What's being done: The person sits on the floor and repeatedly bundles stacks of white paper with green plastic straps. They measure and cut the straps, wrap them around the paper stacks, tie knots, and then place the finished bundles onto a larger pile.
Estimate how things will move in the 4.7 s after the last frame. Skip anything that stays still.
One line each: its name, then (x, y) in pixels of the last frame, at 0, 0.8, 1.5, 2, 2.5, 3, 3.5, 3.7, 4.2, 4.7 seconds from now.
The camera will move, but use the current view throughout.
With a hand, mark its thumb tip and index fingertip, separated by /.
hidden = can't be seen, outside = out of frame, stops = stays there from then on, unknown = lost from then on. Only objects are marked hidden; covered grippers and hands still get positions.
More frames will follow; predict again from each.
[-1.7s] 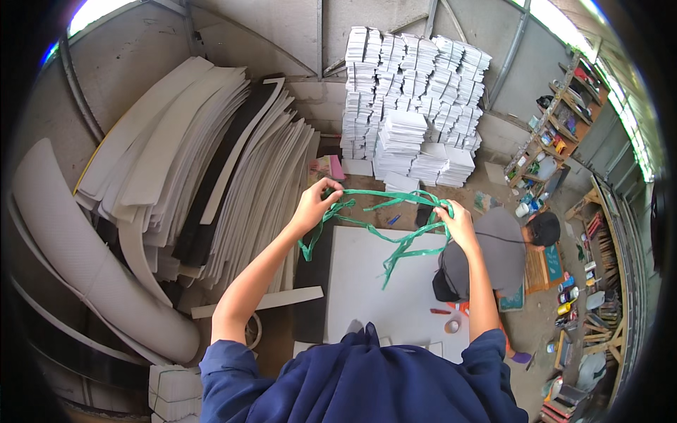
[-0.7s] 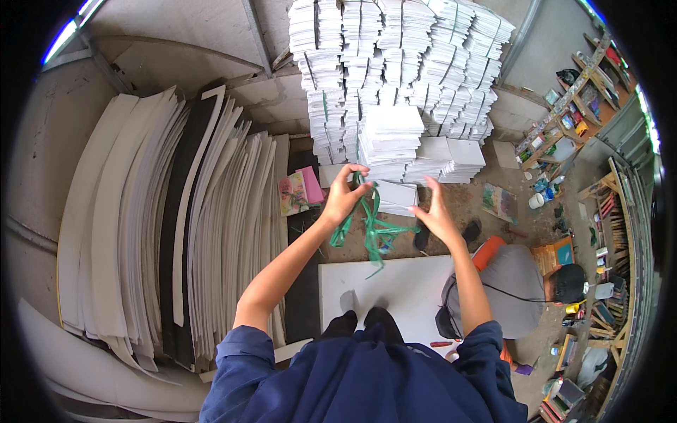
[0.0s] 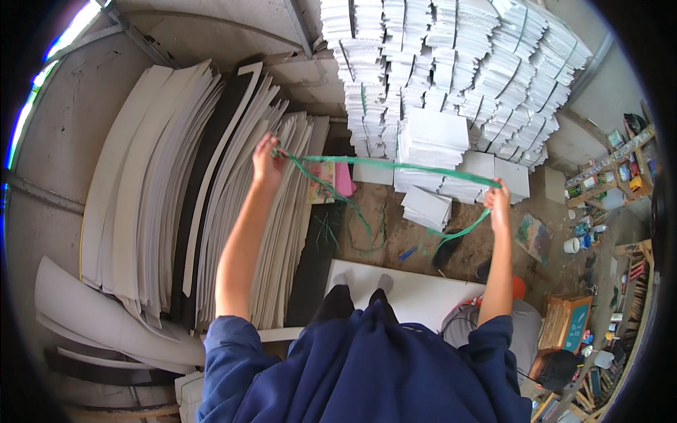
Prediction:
tangled bunch of green plastic straps: (385, 165) (311, 120) (333, 139) (377, 214) (380, 235) (372, 219) (372, 219) (372, 219) (372, 219) (369, 209)
green plastic strap: hidden hidden hidden hidden hidden (384, 211) (391, 197) (390, 210) (407, 262) (406, 262)
left hand: (275, 139)/(272, 132) (321, 113)/(329, 97) (334, 157)/(335, 145) (344, 224)/(340, 214) (361, 261)/(363, 254) (370, 208)/(369, 209) (367, 202)/(365, 200) (361, 212)/(359, 209) (368, 226)/(368, 212) (356, 200)/(351, 197)
right hand: (494, 179)/(490, 181) (337, 139)/(345, 113) (402, 153)/(403, 156) (411, 240)/(408, 242) (407, 251)/(405, 253) (402, 211)/(406, 207) (413, 184)/(408, 182) (417, 195)/(414, 194) (424, 241)/(424, 244) (401, 239)/(403, 242)

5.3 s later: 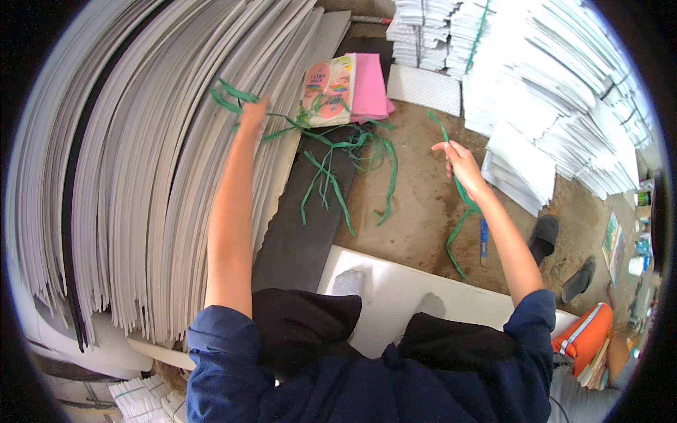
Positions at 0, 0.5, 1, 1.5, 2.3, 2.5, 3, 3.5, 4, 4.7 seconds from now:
tangled bunch of green plastic straps: (291, 125) (349, 157) stops
green plastic strap: (465, 201) (513, 145) (494, 161) (495, 167) (501, 163) (499, 156) (493, 159) (495, 161) (493, 164) (494, 156)
left hand: (286, 94)/(278, 101) (516, 81)/(517, 80) (499, 136)/(496, 133) (506, 154)/(502, 150) (508, 146)/(500, 145) (506, 135)/(501, 129) (495, 122)/(495, 122) (504, 136)/(499, 135) (502, 130)/(498, 130) (503, 139)/(493, 136)
right hand: (460, 148)/(449, 154) (514, 95)/(524, 88) (509, 122)/(511, 111) (529, 138)/(548, 121) (522, 137)/(540, 116) (510, 136)/(529, 113) (511, 137)/(523, 116) (514, 136)/(528, 116) (505, 142)/(521, 115) (512, 137)/(530, 118)

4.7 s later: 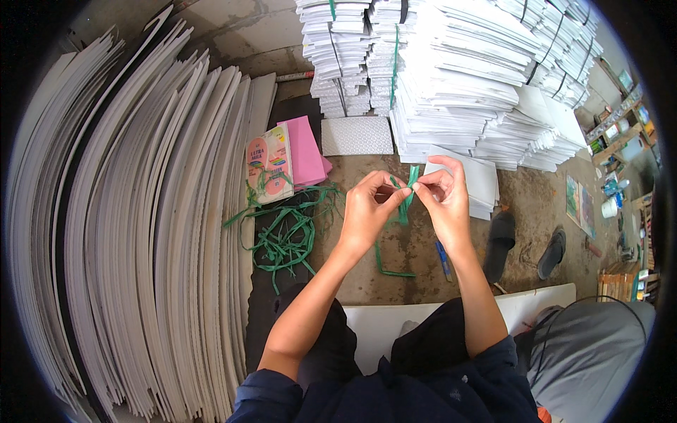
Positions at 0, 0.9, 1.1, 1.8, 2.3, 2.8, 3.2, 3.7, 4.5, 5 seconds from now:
green plastic strap: (404, 209) (398, 202) (398, 203) (401, 200) (398, 195) (436, 194) (438, 195) (406, 224) (407, 212) (422, 190)
left hand: (409, 192)/(399, 191) (398, 184)/(385, 178) (390, 177)/(372, 173) (399, 178)/(404, 179) (363, 164)/(368, 169) (347, 174)/(335, 165) (429, 204)/(431, 186) (418, 212)/(417, 216) (407, 199)/(406, 192) (268, 165)/(275, 167)
right hand: (417, 186)/(430, 159) (410, 185)/(427, 158) (417, 182)/(433, 156) (413, 185)/(429, 158) (438, 170)/(454, 151) (488, 171)/(501, 166) (462, 176)/(476, 151) (468, 166)/(448, 166) (427, 180)/(412, 178) (525, 179)/(514, 172)

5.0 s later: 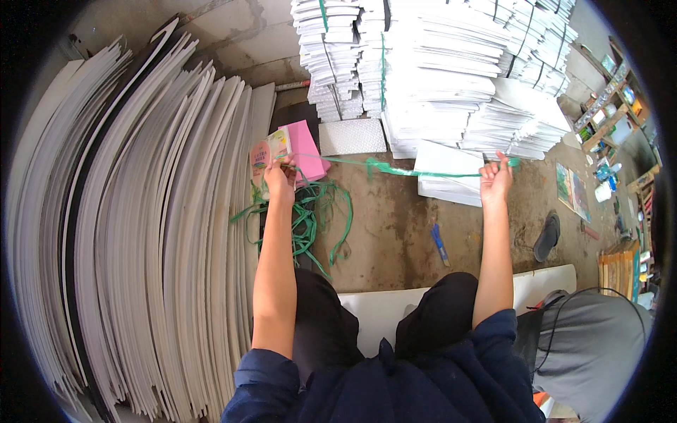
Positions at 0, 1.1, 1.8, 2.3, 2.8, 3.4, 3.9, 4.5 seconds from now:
green plastic strap: (413, 172) (491, 216) (386, 160) (395, 169) (419, 170) (373, 166) (393, 167) (393, 179)
left hand: (276, 158)/(282, 160) (263, 189)/(255, 185) (372, 146)/(382, 150) (381, 158)/(384, 154) (355, 144)/(364, 145) (371, 149)/(388, 154) (392, 177)/(393, 184) (387, 162)/(386, 161)
right hand: (507, 158)/(496, 153) (548, 193)/(545, 189) (396, 163)/(395, 167) (400, 165)/(398, 170) (426, 153)/(422, 159) (384, 185)/(380, 171) (399, 157)/(398, 150) (393, 168)/(396, 167)

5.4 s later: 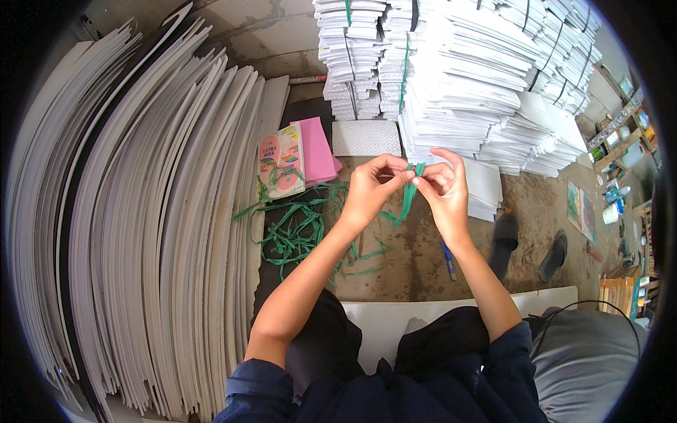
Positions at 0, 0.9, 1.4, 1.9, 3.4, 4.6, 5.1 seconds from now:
green plastic strap: (408, 195) (432, 195) (425, 200) (414, 251) (498, 251) (437, 210) (438, 219)
thin green plastic strap: hidden hidden hidden (360, 218) (339, 179) hidden (341, 199)
left hand: (412, 176)/(408, 169) (350, 168)/(343, 168) (256, 168)/(265, 171) (334, 231)/(331, 223) (280, 180)/(282, 186) (375, 220)/(372, 221) (346, 220)/(341, 213)
right hand: (416, 179)/(433, 151) (505, 177)/(517, 163) (531, 208)/(539, 199) (464, 237)/(475, 225) (521, 217)/(514, 217) (500, 165)/(495, 174) (477, 203)/(473, 207)

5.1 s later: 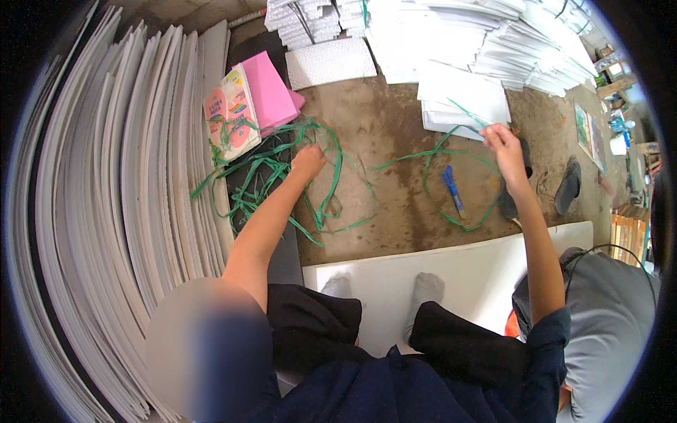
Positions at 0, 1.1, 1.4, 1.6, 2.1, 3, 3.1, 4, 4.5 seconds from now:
green plastic strap: (439, 150) (450, 125) (437, 110) (453, 93) (451, 123) (474, 119) (475, 119) (439, 95) (440, 66)
thin green plastic strap: (312, 137) (377, 39) outside (371, 1) (325, 8) (376, 83) (375, 91) (385, 76) (380, 109)
left hand: (323, 161)/(316, 154) outside outside outside (224, 39)/(242, 31) outside/(429, 8) outside/(420, 16) outside outside/(440, 53)
right hand: (489, 129)/(483, 134) (430, 24)/outside (407, 17)/(401, 12) (443, 12)/(448, 5) (448, 14)/(441, 43) outside/(450, 32) (452, 2)/(448, 30) outside outside

